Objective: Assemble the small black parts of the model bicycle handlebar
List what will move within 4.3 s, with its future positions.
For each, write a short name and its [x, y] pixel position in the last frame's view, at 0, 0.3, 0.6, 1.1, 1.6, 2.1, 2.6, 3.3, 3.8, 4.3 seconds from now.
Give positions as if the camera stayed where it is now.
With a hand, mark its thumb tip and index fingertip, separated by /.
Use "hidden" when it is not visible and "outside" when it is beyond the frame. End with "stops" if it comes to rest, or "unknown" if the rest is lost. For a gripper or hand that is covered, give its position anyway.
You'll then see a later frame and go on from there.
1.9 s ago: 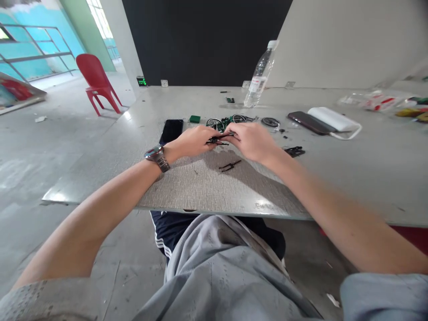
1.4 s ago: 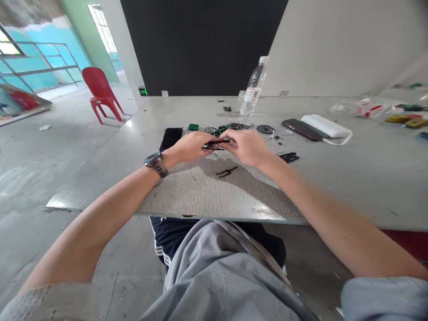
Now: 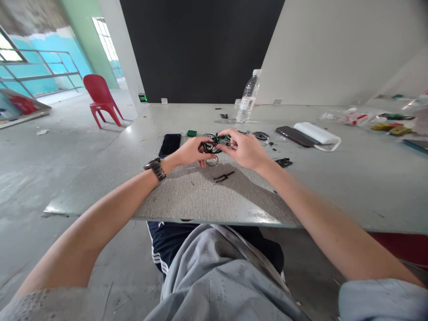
left hand: [219, 158]/[218, 151] [218, 160]/[216, 155] [218, 157]/[215, 155] [218, 160]/[216, 156] [218, 149]/[218, 155] [215, 141]/[218, 156] [213, 141]/[215, 148] [215, 149]/[218, 153] [220, 154]/[220, 157] [220, 155]/[219, 158]
right hand: [217, 145]/[219, 137] [218, 147]/[216, 144] [218, 145]/[220, 144] [217, 145]/[223, 146] [222, 143]/[225, 147] [217, 146]/[220, 148] [221, 148]/[219, 145] [223, 144]/[222, 145] [220, 148]/[220, 148] [219, 152]/[217, 152]

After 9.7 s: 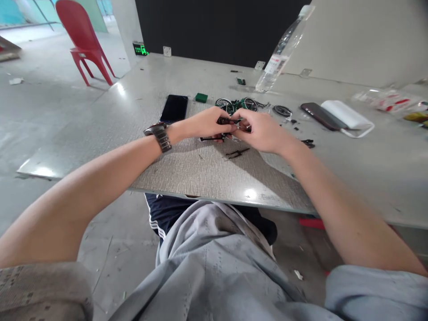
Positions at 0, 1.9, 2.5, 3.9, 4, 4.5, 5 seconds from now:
left hand: [235, 129]/[232, 132] [242, 128]/[228, 134] [233, 141]/[235, 133] [224, 144]/[227, 141] [224, 145]/[228, 142] [227, 145]/[229, 142] [228, 144]/[228, 140]
right hand: [229, 133]/[230, 126] [290, 31]/[266, 69] [245, 110]/[246, 114] [228, 134]/[232, 127] [230, 133]/[232, 125] [232, 130]/[232, 121] [291, 111]/[286, 110]

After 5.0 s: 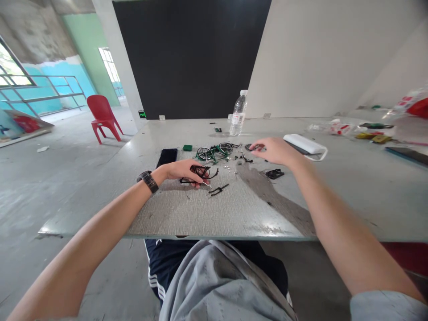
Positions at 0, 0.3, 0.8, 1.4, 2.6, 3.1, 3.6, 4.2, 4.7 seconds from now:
black model bicycle frame: [200, 173] [200, 172] [200, 172] [199, 172] [204, 171] [210, 174] stops
right hand: [251, 152]/[249, 150] [237, 161]/[233, 160] [264, 151]/[262, 148] [242, 152]/[239, 146] [224, 154]/[217, 154] [224, 167]/[214, 166] [221, 169]/[212, 165] [220, 169]/[211, 165] [220, 168]/[215, 166]

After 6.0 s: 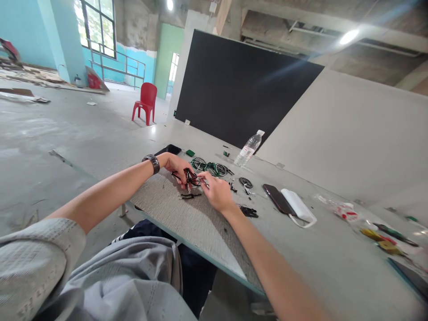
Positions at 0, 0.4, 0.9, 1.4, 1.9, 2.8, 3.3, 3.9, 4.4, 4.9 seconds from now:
left hand: [185, 185]/[195, 186] [189, 184]/[195, 185] [189, 184]/[195, 185] [190, 184]/[196, 186] [197, 178]/[195, 187] stops
right hand: [202, 182]/[197, 177] [198, 178]/[194, 173] [199, 176]/[195, 172] [213, 178]/[208, 176] [222, 185]/[216, 184] [215, 157]/[212, 160] [199, 156]/[202, 156] stops

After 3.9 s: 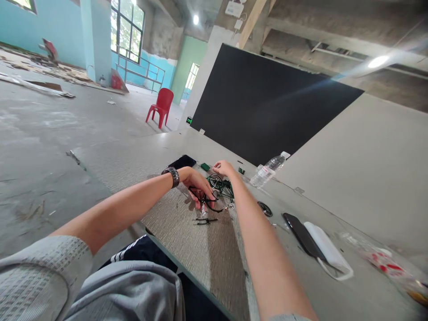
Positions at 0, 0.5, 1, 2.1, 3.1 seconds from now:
right hand: [211, 169]/[214, 168] [212, 168]/[215, 167] [212, 170]/[215, 169] [223, 215]/[225, 216] [228, 218]/[221, 216]

